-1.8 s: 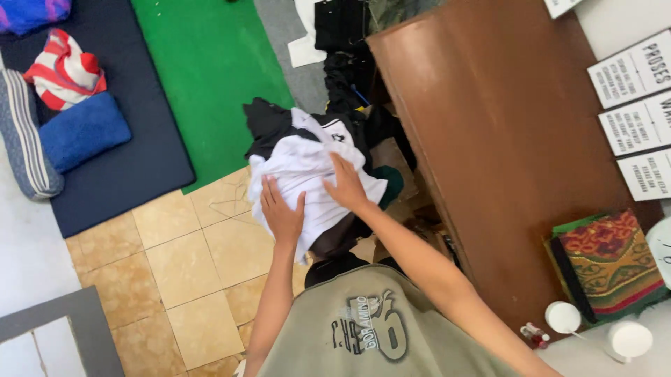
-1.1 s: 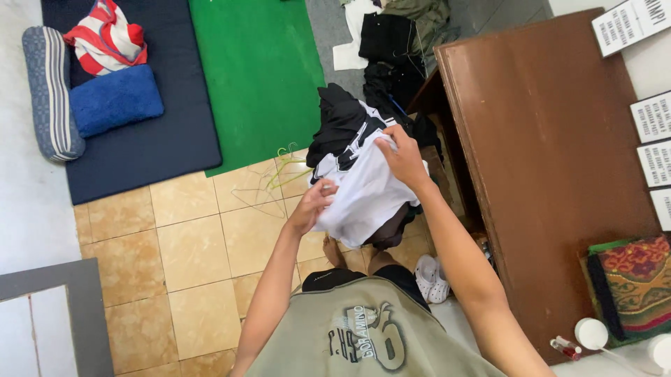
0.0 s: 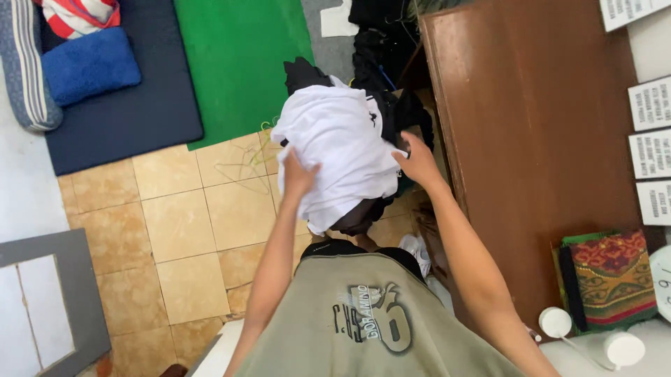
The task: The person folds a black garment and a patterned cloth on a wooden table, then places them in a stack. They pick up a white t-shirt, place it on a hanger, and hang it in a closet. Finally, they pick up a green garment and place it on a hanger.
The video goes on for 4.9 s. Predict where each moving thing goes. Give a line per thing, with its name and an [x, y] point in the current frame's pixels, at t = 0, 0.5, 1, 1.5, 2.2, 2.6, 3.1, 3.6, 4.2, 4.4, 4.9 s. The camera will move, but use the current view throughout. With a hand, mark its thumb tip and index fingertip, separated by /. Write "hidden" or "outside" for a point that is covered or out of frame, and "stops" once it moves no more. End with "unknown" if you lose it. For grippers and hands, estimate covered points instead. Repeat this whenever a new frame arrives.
white t-shirt: [335, 155] [343, 158] [352, 154] stops
bunch of green and wire hangers: [262, 150] [262, 150] [262, 150] [262, 150] [276, 156] [272, 162] [262, 167] [250, 159] [272, 180] [334, 215] [525, 253]
thin wire hanger: [239, 170] [239, 170] [239, 170] [239, 170] [233, 179] [228, 168] [241, 165] [226, 150] [175, 97] [252, 95] [503, 230]
left hand: [318, 162]/[291, 145] [305, 179]/[303, 178] [229, 207]/[231, 208] [220, 210]/[221, 212] [251, 177]/[237, 175] [253, 176]/[250, 164] [243, 180]/[240, 175] [192, 138]/[196, 138] [208, 95]/[215, 94] [237, 93]/[244, 82] [509, 217]/[522, 209]
right hand: [392, 153]/[402, 131] [350, 152]/[364, 132] [253, 159]/[254, 142] [271, 165]/[273, 151] [290, 154]/[290, 148] [277, 151]/[274, 153] [266, 164]/[265, 165] [254, 160]/[253, 168] [283, 202]/[283, 204] [337, 244]/[334, 246] [477, 275]/[469, 271]

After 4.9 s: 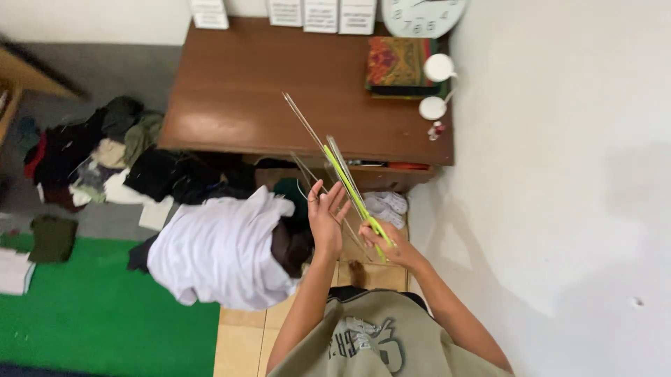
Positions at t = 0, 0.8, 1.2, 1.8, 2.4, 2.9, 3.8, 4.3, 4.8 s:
white t-shirt: [220, 251] [220, 251] [220, 251] [220, 251] [220, 251] [220, 251] [246, 250] [251, 254] [247, 248]
bunch of green and wire hangers: [351, 194] [402, 124] [429, 118] [510, 29] [489, 53] [483, 67] stops
thin wire hanger: [327, 204] [375, 123] [421, 116] [506, 32] [491, 57] [490, 67] [491, 73] [494, 66] [506, 38]
left hand: [321, 196]/[323, 182] [384, 138]/[388, 130] [424, 132]/[423, 115] [420, 110]/[421, 104] [359, 151]/[352, 151] [287, 187]/[269, 178] [246, 191]/[219, 191] [244, 191]/[226, 196] [239, 183]/[230, 192]
right hand: [363, 231]/[362, 234] [404, 138]/[394, 135] [432, 119]/[423, 114] [506, 46]/[512, 46] [494, 50]/[493, 54] [502, 55]/[503, 60] [486, 97]/[492, 94] [485, 88]/[488, 90] [510, 54]/[507, 55]

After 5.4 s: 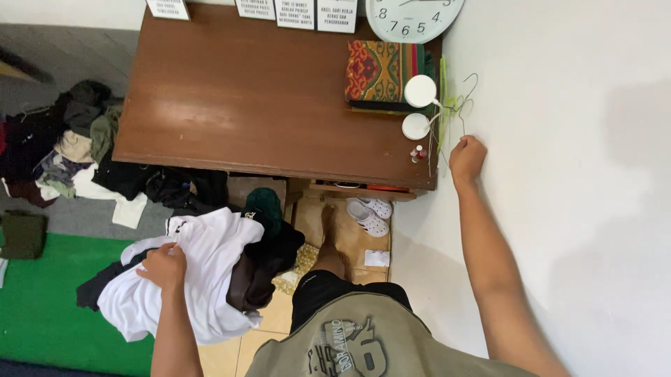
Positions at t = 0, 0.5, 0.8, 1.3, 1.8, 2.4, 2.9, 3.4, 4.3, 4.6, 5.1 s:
white t-shirt: [191, 274] [198, 266] [201, 274] outside outside outside outside outside outside outside outside
thin wire hanger: [457, 124] [484, 159] [455, 167] outside outside outside outside outside outside outside outside
left hand: [177, 246]/[174, 243] [173, 232]/[164, 244] [161, 247]/[155, 243] outside outside outside outside outside outside outside outside
right hand: [464, 139]/[461, 138] [487, 188]/[486, 194] [458, 217]/[462, 237] outside/[238, 365] outside outside outside outside outside outside outside

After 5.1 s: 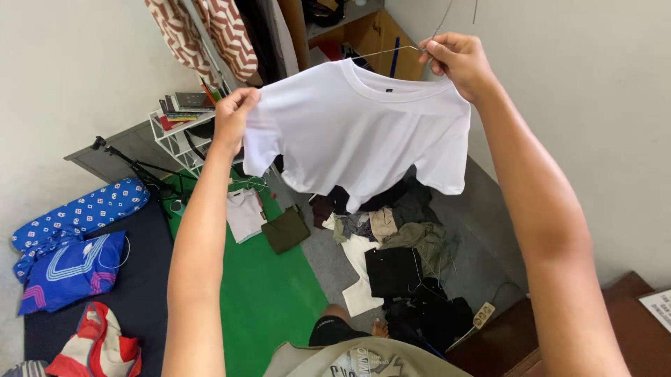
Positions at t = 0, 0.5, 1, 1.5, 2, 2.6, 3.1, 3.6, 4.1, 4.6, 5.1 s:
white t-shirt: [356, 136] [365, 94] [336, 20] outside outside outside outside outside stops
thin wire hanger: [414, 54] [367, 72] [333, 48] [318, 52] [311, 10] outside [317, 5] hidden hidden hidden hidden
white t-shirt: [281, 40] [281, 40] [281, 40] [281, 40] [298, 39] [310, 44] [309, 39] [345, 63] stops
left hand: [256, 95]/[262, 93] [343, 115]/[340, 94] [335, 67]/[345, 67] [317, 33]/[310, 27] [303, 20]/[289, 16] [306, 44]/[300, 38] [305, 48]/[304, 44] [330, 104]/[332, 105] [319, 97]/[318, 94] [332, 106]/[334, 105] [332, 121]/[335, 126]
right hand: [427, 44]/[421, 47] [364, 57]/[367, 64] [333, 51]/[336, 39] [316, 56]/[318, 49] [322, 33]/[323, 34] [320, 12]/[319, 7] [328, 40]/[332, 34] [355, 102]/[357, 102] [361, 103]/[364, 106] [331, 19]/[333, 13] [343, 12]/[342, 13]

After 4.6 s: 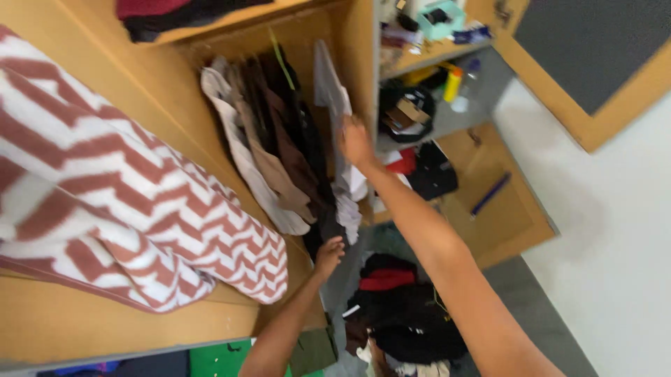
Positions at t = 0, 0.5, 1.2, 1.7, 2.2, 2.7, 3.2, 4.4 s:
white t-shirt: [347, 213] [347, 213] [347, 213] [347, 213] [347, 213] [347, 213] [347, 213] [250, 173]
thin wire hanger: hidden [359, 100] [428, 257] [405, 299] [390, 294] [395, 293] [377, 296] [330, 233]
left hand: [341, 245]/[342, 235] [347, 284]/[348, 279] [379, 258]/[377, 221] [361, 233]/[369, 250] [343, 239]/[357, 253] [345, 238]/[357, 254] [329, 248]/[341, 263] [252, 186]/[245, 191]
right hand: [340, 128]/[341, 117] [361, 114]/[356, 114] [440, 239]/[446, 261] [420, 274]/[425, 286] [416, 324]/[415, 324] [416, 321]/[428, 332] [402, 322]/[409, 327] [334, 237]/[333, 236]

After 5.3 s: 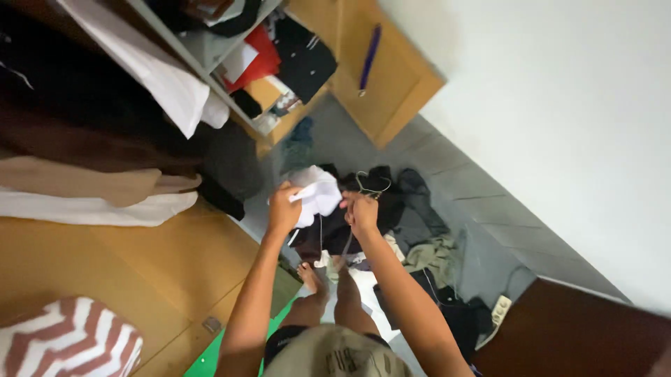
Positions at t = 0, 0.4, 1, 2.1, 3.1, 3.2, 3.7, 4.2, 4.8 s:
white t-shirt: [315, 194] [425, 232] [484, 251] [467, 207] [372, 189] [362, 178] [262, 137] [212, 77] [246, 89]
thin wire hanger: [348, 225] [424, 155] [474, 152] [535, 31] [308, 107] [276, 91] [179, 26] outside hidden
left hand: [298, 197]/[302, 187] [372, 235]/[364, 229] [433, 234]/[426, 220] [335, 209]/[299, 188] [264, 138]/[240, 118] [252, 134]/[229, 113] [214, 127]/[181, 97] [224, 147]/[190, 120] [278, 181]/[254, 159]
right hand: [353, 192]/[344, 192] [445, 146]/[434, 144] [474, 163]/[465, 160] [569, 3]/[550, 17] [314, 94]/[305, 98] [283, 90]/[281, 99] [177, 21]/[170, 26] [152, 4]/outside [322, 151]/[325, 131]

